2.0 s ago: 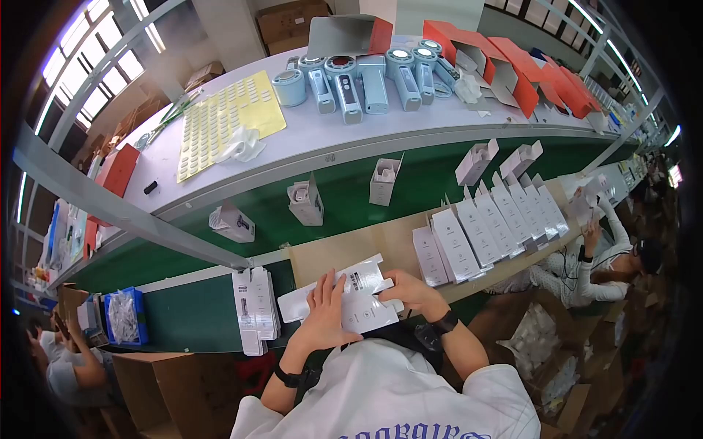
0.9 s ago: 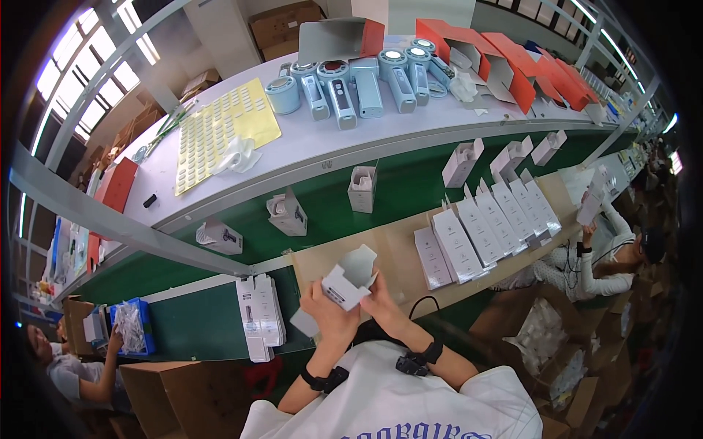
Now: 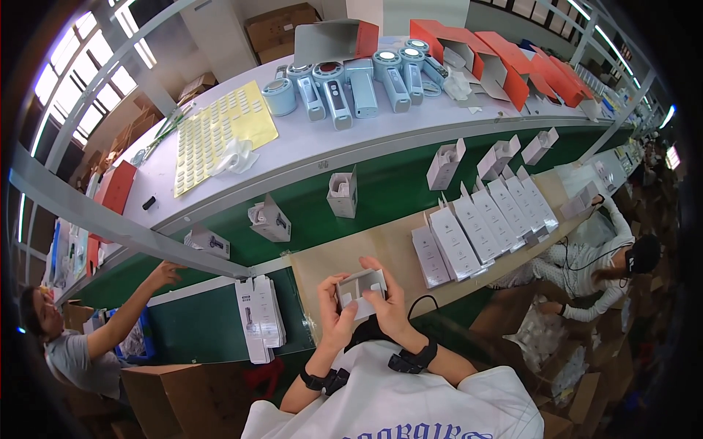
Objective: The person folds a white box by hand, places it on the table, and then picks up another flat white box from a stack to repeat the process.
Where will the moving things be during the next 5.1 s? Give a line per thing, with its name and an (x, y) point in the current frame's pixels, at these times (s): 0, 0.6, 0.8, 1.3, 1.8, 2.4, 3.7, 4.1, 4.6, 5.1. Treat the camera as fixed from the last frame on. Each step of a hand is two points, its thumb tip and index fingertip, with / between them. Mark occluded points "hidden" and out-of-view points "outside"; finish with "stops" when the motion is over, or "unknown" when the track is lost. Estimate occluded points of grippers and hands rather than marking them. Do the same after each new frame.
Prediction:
white carton box: (360, 293) (352, 297) (352, 295) (351, 297) (354, 297) (366, 301) (428, 251) stops
white carton box: hidden hidden hidden hidden hidden hidden (259, 308) (263, 310) (262, 312) (327, 309)
left hand: (354, 306)/(341, 277) (341, 302)/(335, 287) (338, 297)/(337, 285) (340, 298)/(339, 285) (345, 294)/(340, 282) (377, 319)/(360, 279) (272, 312)/(244, 307) (293, 314)/(257, 303) (291, 312)/(255, 299) (346, 343)/(327, 296)
right hand: (369, 294)/(370, 258) (367, 290)/(360, 259) (362, 288)/(356, 262) (357, 294)/(353, 272) (358, 292)/(356, 273) (376, 282)/(364, 261) (425, 284)/(430, 266) (388, 288)/(389, 274) (381, 296)/(379, 284) (369, 296)/(352, 289)

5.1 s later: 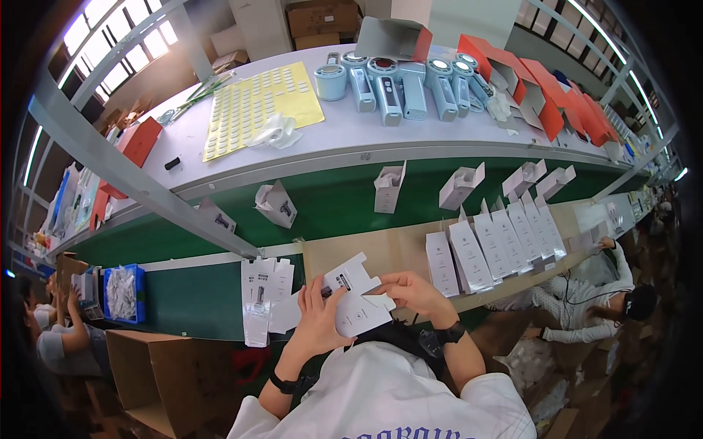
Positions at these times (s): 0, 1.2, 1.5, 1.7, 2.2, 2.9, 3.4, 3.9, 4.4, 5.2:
white carton box: (341, 301) (380, 277) (385, 280) (383, 285) (381, 287) (383, 298) (381, 296) (379, 296) (381, 294) (438, 250)
left hand: (352, 338)/(344, 288) (378, 298)/(356, 271) (369, 294)/(355, 274) (371, 296)/(357, 272) (361, 299)/(353, 275) (364, 298)/(369, 282) (370, 299)/(369, 273) (369, 297)/(367, 273) (371, 292)/(368, 273) (299, 283)/(284, 269)
right hand: (385, 295)/(369, 285) (393, 293)/(396, 256) (392, 298)/(399, 254) (388, 295)/(394, 255) (396, 288)/(389, 253) (397, 291)/(386, 278) (388, 293)/(386, 272) (384, 292)/(383, 274) (385, 290)/(383, 272) (425, 292)/(437, 268)

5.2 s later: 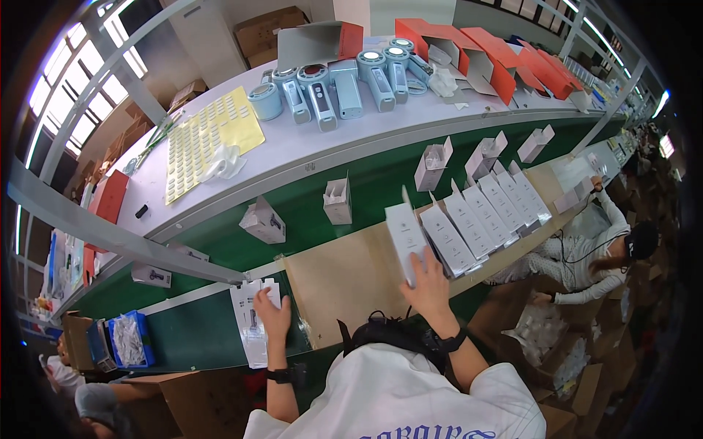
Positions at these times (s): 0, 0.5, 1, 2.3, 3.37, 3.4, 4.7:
white carton box: (409, 241) (422, 245) (425, 249) stops
white carton box: (255, 318) (259, 315) (325, 305) (348, 292) (345, 299) stops
left hand: (284, 299)/(268, 289) (283, 315)/(250, 314) (345, 338)/(318, 292) (351, 307)/(328, 286) (332, 301)/(330, 288) stops
right hand: (406, 285)/(413, 259) (416, 281)/(421, 258) (358, 299)/(347, 289) (356, 300)/(358, 259) (360, 292)/(350, 267) (360, 292)/(350, 268) (355, 287)/(345, 274)

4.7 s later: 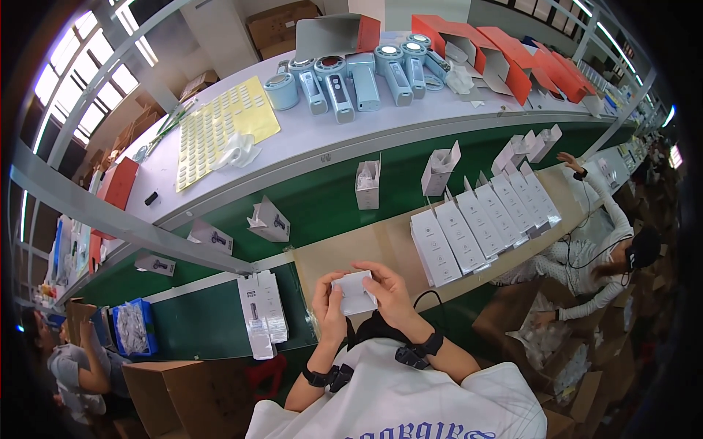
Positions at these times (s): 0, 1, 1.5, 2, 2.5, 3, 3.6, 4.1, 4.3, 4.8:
white carton box: (435, 247) (435, 247) (435, 247) (435, 247) (435, 247) (471, 235) (475, 230) stops
white carton box: (355, 293) (361, 285) (399, 254) (404, 251) (421, 243) (440, 238) (448, 238) stops
white carton box: hidden hidden hidden hidden hidden (261, 307) (259, 306) (268, 306) (324, 293) (341, 295)
left hand: (343, 290)/(341, 276) (379, 312)/(369, 279) (300, 312)/(291, 298) (293, 314)/(284, 301) (289, 320)/(282, 309) (264, 312)/(244, 306) (276, 311)/(245, 308) (289, 306)/(255, 301) (342, 319)/(305, 287) (362, 331)/(330, 274)
right hand: (366, 280)/(356, 267) (377, 274)/(366, 264) (393, 295)/(393, 278) (399, 284)/(396, 265) (408, 273)/(410, 254) (426, 265)/(428, 246) (436, 263)/(437, 247) (401, 264)/(398, 251) (365, 274)/(356, 269) (382, 293)/(366, 284)

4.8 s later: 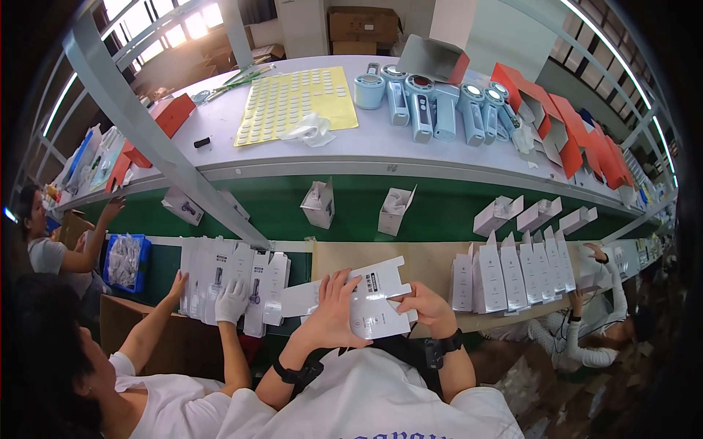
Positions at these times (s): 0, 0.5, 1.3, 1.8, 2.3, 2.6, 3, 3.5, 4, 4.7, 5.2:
white carton box: (357, 299) (356, 284) (373, 286) (375, 290) (372, 294) (373, 295) (375, 295) (376, 297) (373, 301) (371, 305) (461, 278)
left hand: (366, 338)/(357, 276) (366, 309)/(344, 272) (361, 292)/(353, 267) (360, 293)/(364, 275) (366, 296)/(366, 276) (368, 296)/(366, 274) (366, 289)/(365, 271) (368, 288)/(372, 277) (365, 305)/(363, 284) (389, 346)/(397, 302) (265, 286)/(231, 268)
right hand: (396, 308)/(383, 295) (397, 286)/(389, 266) (390, 291)/(392, 257) (383, 290)/(384, 263) (376, 295)/(381, 272) (374, 294)/(379, 277) (378, 290)/(382, 275) (384, 291)/(384, 274) (386, 283)/(375, 274) (395, 288)/(380, 285) (447, 307)/(454, 289)

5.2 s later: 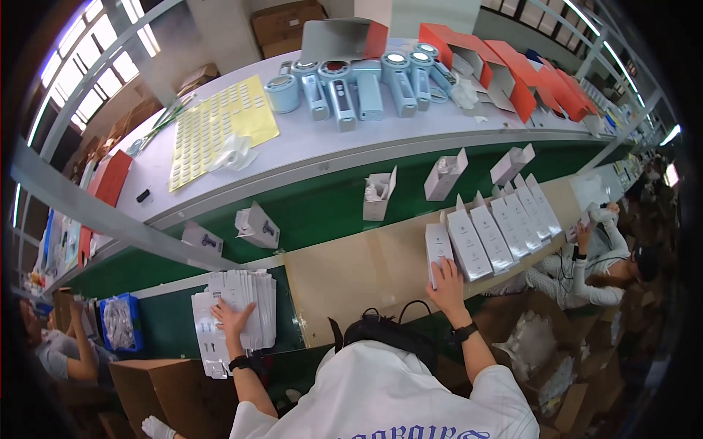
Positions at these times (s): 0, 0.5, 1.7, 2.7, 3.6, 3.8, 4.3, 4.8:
white carton box: (228, 315) (236, 313) (342, 310) (369, 292) (364, 306) (361, 306) (362, 304) (352, 297)
left hand: (252, 308)/(216, 300) (257, 310)/(222, 296) (359, 345)/(348, 294) (354, 305)/(336, 282) (349, 307)/(349, 291) (347, 306)/(344, 289) (349, 300)/(343, 286) (357, 320)/(347, 292)
right hand: (433, 284)/(435, 265) (430, 278)/(434, 261) (377, 307)/(367, 294) (374, 296)/(377, 259) (373, 294)/(363, 276) (364, 299)/(359, 279) (362, 296)/(359, 278) (374, 284)/(361, 281)

